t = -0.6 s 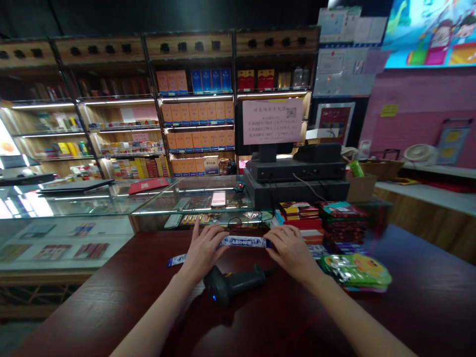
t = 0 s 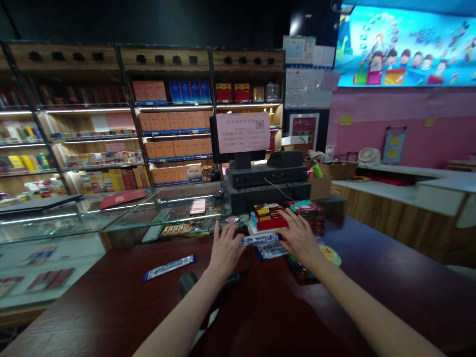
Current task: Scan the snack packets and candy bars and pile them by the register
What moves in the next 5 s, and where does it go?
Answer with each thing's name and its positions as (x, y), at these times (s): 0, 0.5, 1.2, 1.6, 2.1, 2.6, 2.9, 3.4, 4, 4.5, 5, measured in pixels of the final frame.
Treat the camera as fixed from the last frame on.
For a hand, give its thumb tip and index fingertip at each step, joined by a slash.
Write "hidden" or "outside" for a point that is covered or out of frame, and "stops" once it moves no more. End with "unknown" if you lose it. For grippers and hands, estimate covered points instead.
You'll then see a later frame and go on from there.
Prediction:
blue and white candy bar: (260, 239) (277, 239) (279, 244) (279, 245) (278, 246) (271, 248) stops
left hand: (243, 244)/(245, 239) (263, 245)/(261, 239) (267, 251)/(263, 245) (268, 256)/(263, 247) (267, 255)/(263, 246) (238, 246)/(236, 239) (209, 244)/(207, 238) (172, 257)/(172, 251) (159, 272)/(159, 265) (154, 276)/(155, 271) (159, 272)/(160, 269)
right hand: (283, 238)/(276, 233) (298, 237)/(292, 231) (294, 233)/(291, 234) (292, 234)/(291, 234) (290, 235)/(289, 235) (270, 238)/(269, 237) (252, 240)/(249, 239) (219, 246)/(217, 247) (199, 256)/(197, 256) (192, 260)/(190, 258) (196, 261)/(195, 260)

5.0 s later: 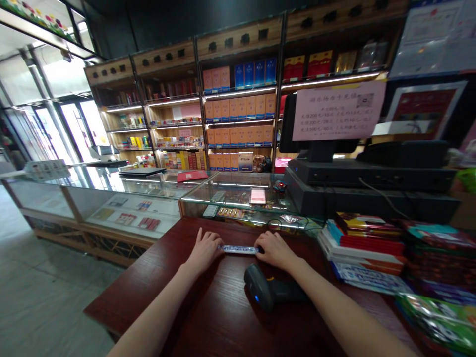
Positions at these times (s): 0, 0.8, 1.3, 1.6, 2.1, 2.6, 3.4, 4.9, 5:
blue and white candy bar: (239, 250) (273, 246) (275, 245) (274, 249) (266, 243) (265, 242) (264, 240) (275, 245) (277, 246)
black handheld barcode scanner: (269, 289) (269, 289) (269, 289) (269, 289) (269, 289) (272, 289) (291, 277) (282, 291) (282, 291)
left hand: (223, 250)/(224, 247) (256, 244)/(256, 236) (259, 248)/(261, 237) (258, 249)/(261, 238) (253, 244)/(255, 234) (250, 242)/(254, 233) (249, 240)/(252, 231) (255, 242)/(258, 234) (256, 243)/(260, 235)
right hand: (258, 253)/(257, 252) (295, 244)/(293, 251) (297, 246)/(295, 252) (296, 250)/(292, 255) (290, 273)/(282, 260) (287, 303)/(271, 277) (304, 294)/(289, 268) (306, 255)/(299, 255) (310, 251)/(304, 247)

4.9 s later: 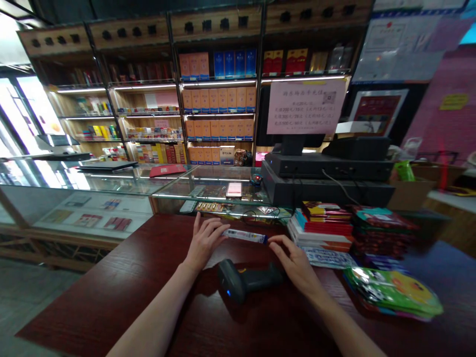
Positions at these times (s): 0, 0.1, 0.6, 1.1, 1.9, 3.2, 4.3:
blue and white candy bar: (245, 236) (246, 237) (250, 241) (257, 238) (313, 241) (328, 251) (329, 252)
left hand: (226, 235)/(230, 226) (228, 236)/(231, 228) (229, 237)/(234, 230) (233, 236)/(241, 231) (291, 241)/(292, 235) (307, 252)/(304, 248) (306, 250)/(306, 245)
right hand: (272, 244)/(268, 243) (276, 239)/(273, 235) (272, 242)/(264, 246) (282, 243)/(277, 241) (347, 254)/(336, 245) (360, 256)/(349, 252) (361, 254)/(355, 255)

